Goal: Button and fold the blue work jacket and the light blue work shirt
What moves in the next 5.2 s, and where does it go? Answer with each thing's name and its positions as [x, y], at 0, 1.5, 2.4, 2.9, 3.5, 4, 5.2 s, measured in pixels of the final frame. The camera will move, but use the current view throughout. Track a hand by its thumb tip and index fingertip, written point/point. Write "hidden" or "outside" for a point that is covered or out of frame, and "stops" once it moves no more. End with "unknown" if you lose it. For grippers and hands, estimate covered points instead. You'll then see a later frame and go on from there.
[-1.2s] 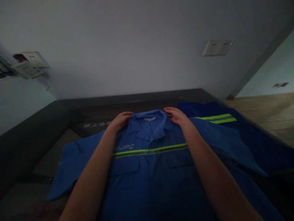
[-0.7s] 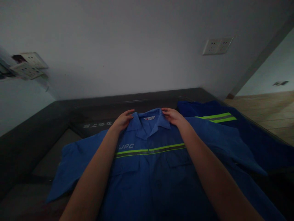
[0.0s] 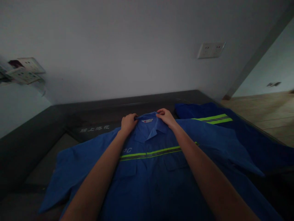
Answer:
left hand: [137, 120]/[138, 118] [154, 114]/[156, 113] [153, 117]/[153, 114] [152, 116]/[148, 117] [155, 115]/[155, 113] [156, 113]/[155, 116] [154, 116]/[152, 112]
right hand: [156, 115]/[157, 113] [159, 118]/[160, 112] [159, 116]/[158, 112] [159, 114]/[158, 112] [161, 116]/[159, 114] [161, 117]/[159, 116] [165, 113]/[163, 114]

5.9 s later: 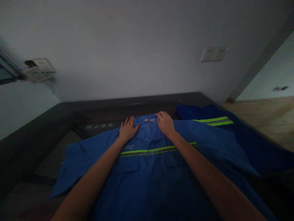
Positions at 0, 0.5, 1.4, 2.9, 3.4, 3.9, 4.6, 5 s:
light blue work shirt: [152, 168] [152, 169] [151, 168] [154, 168] [151, 180] [151, 174] [153, 181] [153, 179]
left hand: [138, 125]/[134, 117] [142, 128]/[138, 119] [142, 129]/[142, 121] [77, 146]/[71, 147] unknown
right hand: [158, 118]/[156, 115] [150, 124]/[155, 116] [143, 132]/[146, 123] [88, 193]/[90, 175] [74, 200]/[75, 178] [72, 200]/[80, 178] [117, 141]/[115, 134] [108, 153]/[107, 146]

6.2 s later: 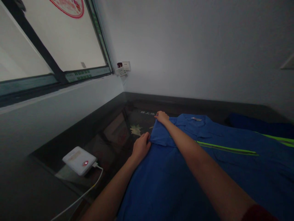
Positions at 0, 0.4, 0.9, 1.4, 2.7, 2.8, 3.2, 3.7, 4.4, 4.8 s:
left hand: [148, 142]/[149, 141] [147, 142]/[149, 138] [147, 143]/[150, 141] [161, 150]/[162, 139] [162, 152]/[160, 138] [156, 145]/[153, 133] [148, 142]/[149, 140] [147, 140]/[147, 138] [146, 140]/[146, 139] [147, 141]/[148, 136]
right hand: [155, 117]/[156, 117] [154, 116]/[156, 117] [154, 117]/[154, 116] [152, 126]/[152, 121] [150, 128]/[150, 121] unknown

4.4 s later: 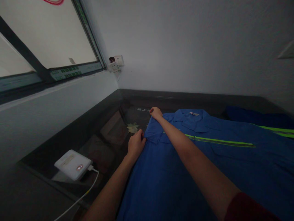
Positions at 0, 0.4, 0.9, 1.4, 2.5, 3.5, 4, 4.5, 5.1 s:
light blue work shirt: [193, 158] [194, 159] [196, 159] [197, 162] [206, 167] [203, 160] [203, 159] [201, 159] [210, 163]
left hand: [143, 138]/[143, 138] [144, 139]/[145, 135] [156, 149]/[154, 137] [147, 140]/[143, 131] [154, 142]/[157, 133] [194, 121]/[198, 116] outside outside outside
right hand: [151, 114]/[150, 112] [151, 112]/[151, 110] [149, 126]/[150, 119] [153, 129]/[152, 125] [186, 174]/[179, 157] outside outside outside outside

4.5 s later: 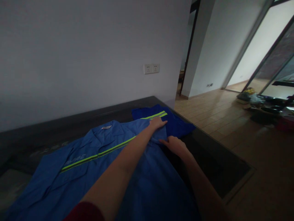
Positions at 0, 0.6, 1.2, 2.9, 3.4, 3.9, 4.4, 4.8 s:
left hand: [167, 122]/[162, 122] [143, 114]/[145, 109] [121, 136]/[126, 128] [139, 121]/[138, 124] [137, 121]/[137, 119] [133, 127]/[134, 121] [126, 132]/[128, 129] [145, 129]/[144, 123]
right hand: [160, 140]/[167, 145] [165, 131]/[165, 127] [145, 146]/[142, 138] [150, 143]/[146, 143] [150, 143]/[146, 142] [150, 145]/[146, 141] [152, 143]/[149, 142] [151, 145]/[149, 147]

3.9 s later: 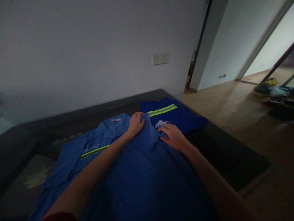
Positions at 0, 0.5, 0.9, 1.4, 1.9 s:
left hand: [143, 119]/[144, 114] [136, 124]/[138, 121] [155, 121]/[154, 115] [155, 121]/[153, 114] [154, 120]/[151, 114]
right hand: [161, 137]/[158, 133] [163, 135]/[160, 134] [162, 137]/[161, 139] [161, 133]/[155, 128] [161, 143]/[155, 137]

